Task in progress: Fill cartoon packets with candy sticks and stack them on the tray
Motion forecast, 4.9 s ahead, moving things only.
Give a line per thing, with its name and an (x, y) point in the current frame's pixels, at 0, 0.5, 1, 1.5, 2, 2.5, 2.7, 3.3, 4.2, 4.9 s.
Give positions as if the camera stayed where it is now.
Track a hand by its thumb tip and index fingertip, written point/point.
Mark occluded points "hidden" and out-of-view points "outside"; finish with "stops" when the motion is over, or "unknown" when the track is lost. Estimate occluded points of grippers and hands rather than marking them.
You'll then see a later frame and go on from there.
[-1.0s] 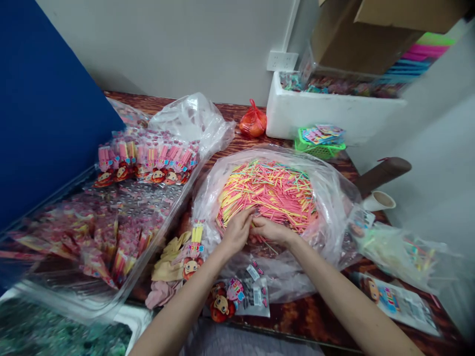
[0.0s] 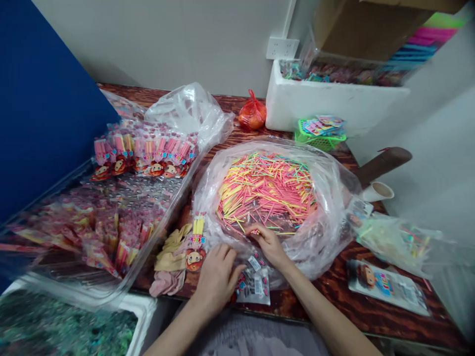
cartoon candy packet: (243, 280) (235, 274) (221, 265) (223, 265) (226, 267) (225, 267) (223, 266) (197, 260) (193, 243) (193, 247)
bunch of candy sticks: (253, 232) (256, 232) (256, 232) (256, 232) (259, 213) (238, 227) (230, 240) (202, 248) (198, 233) hidden
bunch of candy sticks: hidden hidden hidden hidden hidden hidden hidden hidden (235, 206) (250, 201)
left hand: (243, 263)/(241, 258) (237, 254)/(237, 262) (220, 237)/(222, 235) (225, 239)/(224, 243) (231, 241)/(237, 243) (229, 242)/(235, 241) (225, 241)/(231, 239) (196, 243)/(200, 239) (192, 233)/(195, 229) (220, 227)/(216, 208)
right hand: (252, 232)/(246, 235) (252, 231)/(247, 234) (252, 230)/(247, 233) (253, 231)/(247, 234) (264, 204)/(262, 205) (235, 228)/(231, 223) (238, 225)/(232, 220) (224, 233)/(217, 222) (236, 215)/(235, 214) (251, 205)/(255, 210)

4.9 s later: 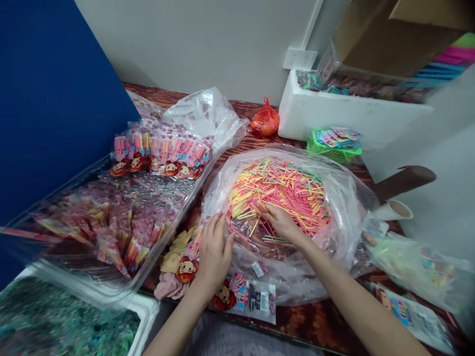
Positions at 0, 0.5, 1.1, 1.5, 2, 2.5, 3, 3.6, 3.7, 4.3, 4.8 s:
cartoon candy packet: (243, 295) (243, 295) (251, 296) (247, 296) (241, 290) (228, 277) (222, 271) (220, 263) (226, 268) (233, 269) (222, 257)
bunch of candy sticks: (260, 209) (264, 220) (270, 222) (263, 218) (265, 225) (266, 233) (266, 233) (263, 236) (262, 236) (264, 238) (266, 237)
left hand: (231, 233)/(229, 213) (263, 224)/(268, 207) (253, 293)/(258, 275) (248, 277)/(246, 255) (243, 262)/(244, 259) (234, 252)/(233, 262) (228, 248)/(226, 262) (222, 246)/(226, 244) (230, 250)/(235, 248) (243, 246)/(247, 247) (218, 241)/(222, 241)
right hand: (262, 213)/(265, 218) (258, 226)/(254, 226) (265, 224)/(259, 221) (260, 221)/(256, 221) (261, 227)/(260, 225) (261, 233)/(258, 235) stops

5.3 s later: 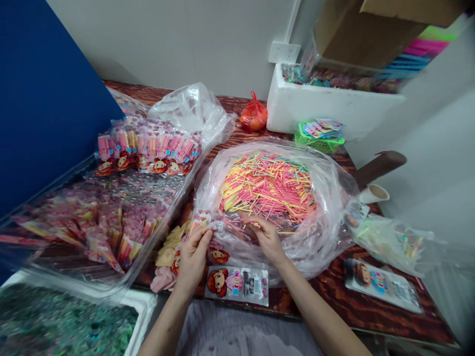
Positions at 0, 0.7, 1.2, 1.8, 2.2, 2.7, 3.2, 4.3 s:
cartoon candy packet: (215, 247) (224, 261) (222, 261) (206, 256) (191, 244) (197, 240) (198, 235) (191, 244)
bunch of candy sticks: (255, 225) (259, 206) (237, 220) (211, 242) (194, 234) (200, 230) (198, 227) (196, 231)
bunch of candy sticks: hidden hidden hidden hidden hidden (234, 200) (250, 210) (253, 223)
left hand: (212, 232)/(215, 230) (228, 237)/(234, 238) (227, 238)/(233, 233) (212, 239)/(215, 233) (187, 228)/(189, 230) (192, 225)/(193, 221) (195, 228)/(185, 213) (247, 267)/(248, 264)
right hand: (252, 225)/(244, 223) (260, 198)/(258, 197) (232, 223)/(228, 218) (215, 241)/(209, 238) (235, 205)/(228, 200) (232, 202)/(230, 202) (244, 211)/(241, 216) (246, 223)/(240, 227)

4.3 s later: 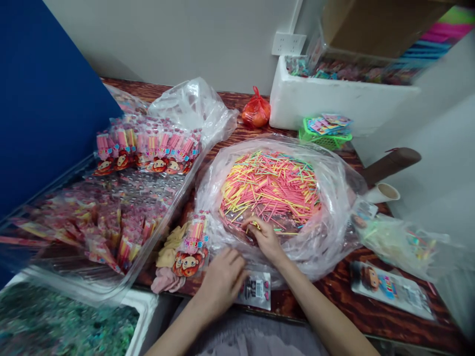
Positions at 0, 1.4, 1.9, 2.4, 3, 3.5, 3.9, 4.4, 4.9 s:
cartoon candy packet: (244, 286) (225, 265) (223, 267) (225, 267) (220, 266) (215, 265) (197, 243) (198, 237) (196, 234)
bunch of candy sticks: (255, 224) (259, 228) (260, 226) (249, 218) (234, 241) (222, 248) (198, 232) (200, 229) (202, 228)
bunch of candy sticks: hidden hidden hidden hidden hidden hidden hidden (231, 197) (242, 193)
left hand: (249, 270)/(249, 266) (226, 242)/(223, 256) (227, 241)/(228, 247) (228, 241)/(233, 246) (225, 240)/(232, 236) (219, 240)/(222, 236) (187, 230)/(192, 228) (192, 227)/(196, 224) (192, 227)/(191, 217)
right hand: (248, 224)/(242, 228) (251, 228)/(244, 228) (252, 225)/(248, 226) (255, 200)/(244, 208) (244, 225)/(237, 226) (229, 244)/(221, 239) (249, 217)/(244, 208) (231, 206)/(230, 205) (238, 196)/(236, 201)

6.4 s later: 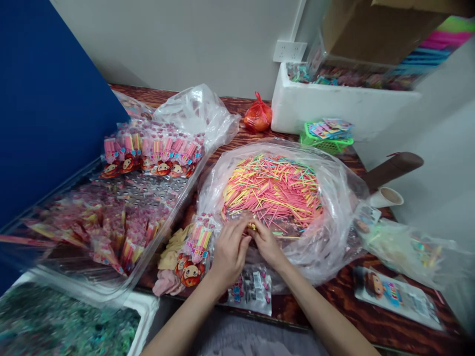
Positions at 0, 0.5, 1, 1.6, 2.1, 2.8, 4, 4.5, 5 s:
cartoon candy packet: (237, 288) (243, 286) (240, 279) (231, 269) (216, 261) (222, 262) (220, 262) (203, 258) (202, 249)
bunch of candy sticks: (252, 226) (256, 226) (258, 227) (257, 229) (254, 229) (261, 213) (226, 245) (208, 248) (205, 241)
left hand: (248, 239)/(253, 223) (249, 273)/(248, 275) (243, 263)/(251, 251) (234, 248)/(233, 254) (214, 234)/(215, 248) (222, 239)/(228, 244) (221, 242)/(225, 237) (202, 244)/(207, 239) (193, 232)/(197, 230)
right hand: (249, 229)/(243, 226) (252, 227)/(246, 229) (254, 227)/(245, 226) (253, 231)/(245, 228) (249, 231)/(242, 229) (258, 210)/(256, 209) (231, 237)/(222, 234) (208, 259)/(194, 239) (254, 203)/(250, 199)

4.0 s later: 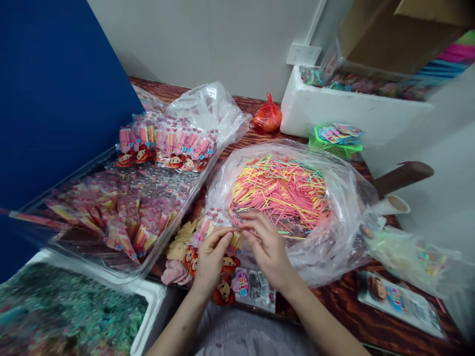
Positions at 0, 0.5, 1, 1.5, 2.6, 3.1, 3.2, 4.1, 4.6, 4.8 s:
cartoon candy packet: (230, 255) (216, 249) (211, 241) (213, 238) (213, 242) (215, 242) (216, 243) (208, 255) stops
cartoon candy packet: (242, 286) (242, 286) (242, 286) (242, 286) (242, 286) (242, 286) (242, 286) (257, 285) (253, 287) (252, 283)
bunch of candy sticks: (237, 238) (220, 240) (213, 235) (214, 234) (214, 236) (216, 237) stops
bunch of candy sticks: hidden hidden (260, 199) (258, 197) (262, 195) (264, 222) (264, 224) (264, 230) (264, 231) (266, 225)
left hand: (232, 235)/(236, 231) (215, 236)/(219, 231) (204, 225)/(207, 223) (205, 223)/(207, 219) (207, 223)/(208, 219) (210, 223)/(200, 208) (213, 224)/(201, 207) (252, 284)/(258, 270) (251, 268)/(252, 272) (253, 261)/(251, 270)
right hand: (245, 231)/(236, 227) (225, 249)/(213, 228) (262, 201)/(257, 197) (259, 197)/(256, 197) (263, 197)/(259, 199) (262, 221)/(258, 222) (260, 226)/(256, 225) (261, 229)/(255, 232) (260, 231)/(254, 234) (264, 224)/(260, 224)

